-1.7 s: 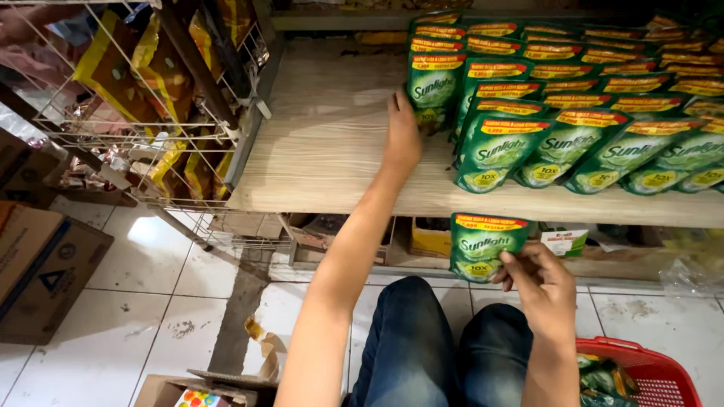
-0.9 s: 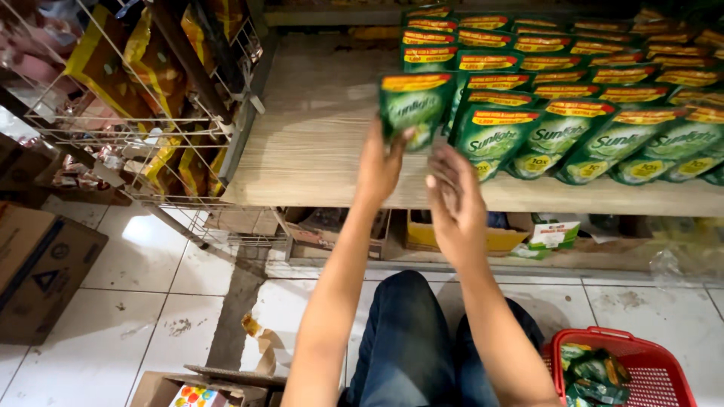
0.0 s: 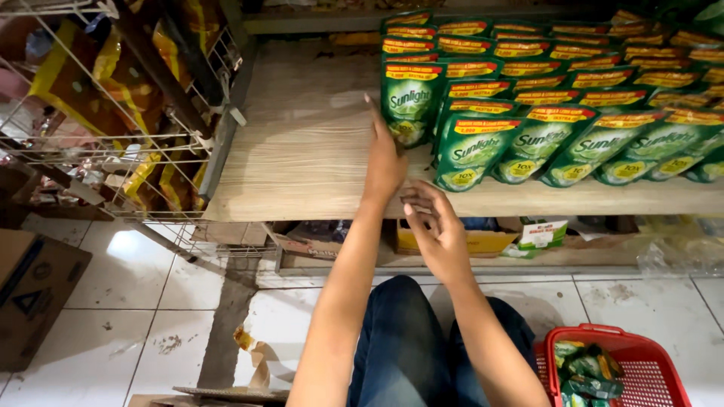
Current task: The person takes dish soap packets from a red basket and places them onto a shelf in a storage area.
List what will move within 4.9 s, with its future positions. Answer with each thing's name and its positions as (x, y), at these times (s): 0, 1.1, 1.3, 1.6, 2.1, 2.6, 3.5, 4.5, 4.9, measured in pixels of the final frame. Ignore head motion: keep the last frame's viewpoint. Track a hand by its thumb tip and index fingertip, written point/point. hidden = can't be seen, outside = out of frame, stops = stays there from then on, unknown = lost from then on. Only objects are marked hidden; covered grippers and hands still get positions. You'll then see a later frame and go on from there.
green Sunlight dish soap packet: (409, 104) hidden hidden hidden hidden hidden hidden hidden (395, 114)
green Sunlight dish soap packet: hidden hidden hidden hidden (641, 399) outside (618, 373) (608, 349) (570, 333)
green Sunlight dish soap packet: hidden outside outside outside outside outside outside outside (575, 370)
left hand: (397, 145)/(364, 97) outside/(593, 397) outside/(586, 392) outside/(579, 400) outside/(592, 397) outside (567, 373)/(560, 379) (536, 335)/(542, 342) (529, 350)/(514, 323)
right hand: (406, 210)/(411, 184) outside outside outside/(583, 406) outside outside outside outside/(696, 399) (561, 378)/(577, 350)

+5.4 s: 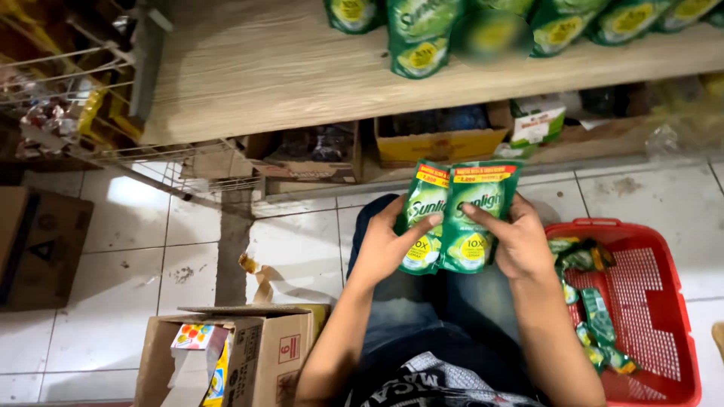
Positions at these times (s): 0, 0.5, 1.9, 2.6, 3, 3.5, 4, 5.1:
green Sunlight dish soap packet: (425, 219) (306, 136) outside stops
green Sunlight dish soap packet: (475, 218) (430, 144) (413, 118) (331, 5) (330, 11) (333, 7) (339, 17) hidden
left hand: (433, 219)/(430, 203) (335, 130)/(336, 113) (355, 112)/(341, 70) (349, 30)/(317, 5) (363, 56)/outside (358, 51)/(299, 7) (364, 61)/(291, 20) (552, 303)/(570, 292)
right hand: (468, 211)/(471, 188) (429, 138)/(439, 115) (415, 117)/(423, 90) (480, 162)/(475, 142) (468, 176)/(462, 157) (481, 175)/(476, 155) (560, 185)/(558, 169) (556, 380)/(578, 369)

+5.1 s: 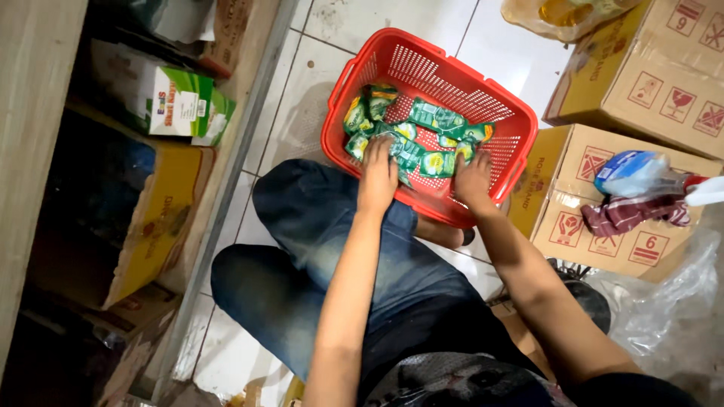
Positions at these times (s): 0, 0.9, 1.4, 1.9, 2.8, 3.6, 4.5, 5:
green Sunlight dish soap packet: (398, 153) (399, 194) (279, 178) (157, 254) outside outside outside outside
left hand: (393, 160)/(391, 137) (345, 213)/(352, 204) (241, 291)/(251, 258) (152, 400)/(147, 358) outside outside outside (372, 173)/(351, 139)
right hand: (460, 172)/(462, 148) (414, 160)/(404, 127) (286, 237)/(277, 223) (172, 328)/(165, 322) outside outside (93, 297)/(26, 241) (435, 164)/(448, 142)

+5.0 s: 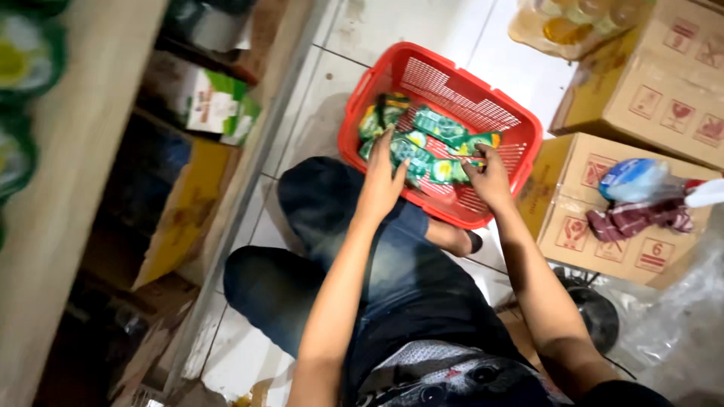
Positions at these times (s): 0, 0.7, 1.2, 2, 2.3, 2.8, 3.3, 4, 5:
green Sunlight dish soap packet: hidden (410, 129) (393, 117) (391, 112) (390, 104) (384, 108) (367, 141) (78, 402) outside
green Sunlight dish soap packet: hidden (419, 179) (425, 167) (422, 142) (409, 147) (408, 143) (411, 157) (264, 237) outside
green Sunlight dish soap packet: (454, 171) (454, 171) (454, 171) (454, 171) (454, 171) (442, 175) (450, 162) (358, 197) outside
left hand: (407, 163)/(390, 130) (404, 158)/(395, 140) (409, 148)/(400, 138) (393, 141)/(401, 140) (410, 141)/(402, 136) (406, 137)/(395, 138) (404, 151)/(395, 145) (250, 234)/(248, 220) outside/(150, 396)
right hand: (463, 164)/(476, 144) (429, 165)/(436, 151) (412, 169)/(411, 150) (426, 135)/(431, 128) (448, 123)/(442, 131) (436, 191)/(461, 169) (451, 168)/(463, 164) (414, 163)/(418, 148) outside

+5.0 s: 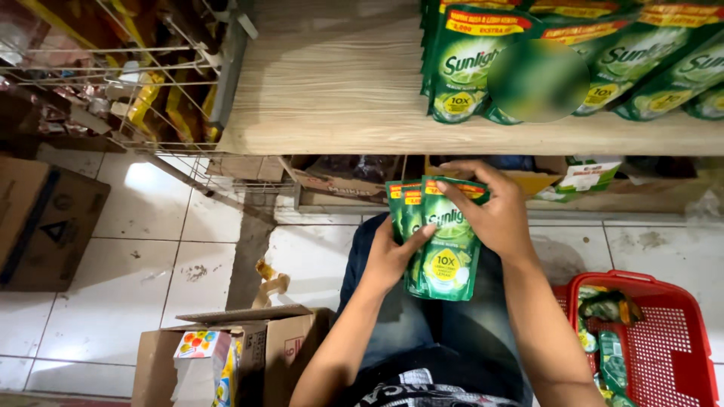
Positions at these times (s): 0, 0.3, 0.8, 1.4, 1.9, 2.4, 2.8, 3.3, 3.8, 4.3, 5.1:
green Sunlight dish soap packet: (396, 209) (377, 207) (341, 123) (341, 58) outside outside outside outside stops
green Sunlight dish soap packet: (414, 226) (404, 209) (406, 142) (416, 136) (425, 158) (432, 163) (432, 155) (392, 118) outside outside outside
green Sunlight dish soap packet: (450, 240) (436, 234) (443, 173) (444, 170) (440, 192) (449, 191) (452, 185) (439, 152) (435, 145) (448, 135) (473, 122)
left hand: (430, 228)/(427, 214) (413, 209)/(406, 192) (350, 115)/(352, 106) (367, 106)/(317, 55) (360, 36)/outside (377, 9)/outside (390, 14)/outside (388, 132)/(381, 126) (388, 30)/outside (409, 22)/outside (441, 149)/(431, 95)
right hand: (442, 186)/(448, 166) (439, 183)/(454, 148) (455, 143)/(462, 127) (464, 146)/(472, 126) (471, 166)/(479, 148) (481, 173)/(491, 149) (480, 162)/(489, 137) (449, 122)/(459, 89) (450, 120)/(459, 101) (466, 120)/(474, 101) (479, 107)/(498, 80)

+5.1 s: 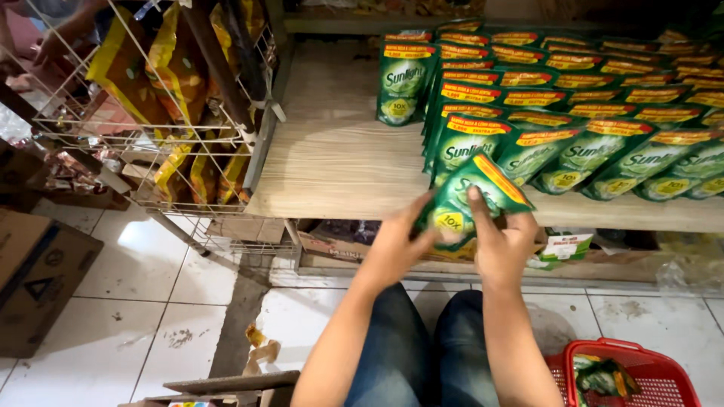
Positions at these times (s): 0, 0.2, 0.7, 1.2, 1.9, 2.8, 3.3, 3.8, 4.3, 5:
green Sunlight dish soap packet: (469, 203) (440, 196) (421, 182) (378, 184) (370, 216) (365, 230) (369, 232) (368, 231) (372, 231) (361, 233)
left hand: (438, 222)/(431, 179) (430, 227)/(410, 194) (401, 230)/(394, 200) (372, 243)/(365, 208) (368, 267)/(354, 231) (348, 282)/(344, 260) (356, 291)/(348, 258) (356, 286)/(351, 252) (373, 295)/(357, 253) (347, 258)/(345, 240)
right hand: (470, 191)/(484, 172) (444, 196)/(459, 176) (445, 199)/(442, 195) (415, 234)/(421, 214) (398, 259)/(400, 246) (387, 278)/(393, 270) (398, 275)/(404, 260) (396, 274)/(402, 253) (404, 272)/(406, 242) (382, 283)/(382, 248)

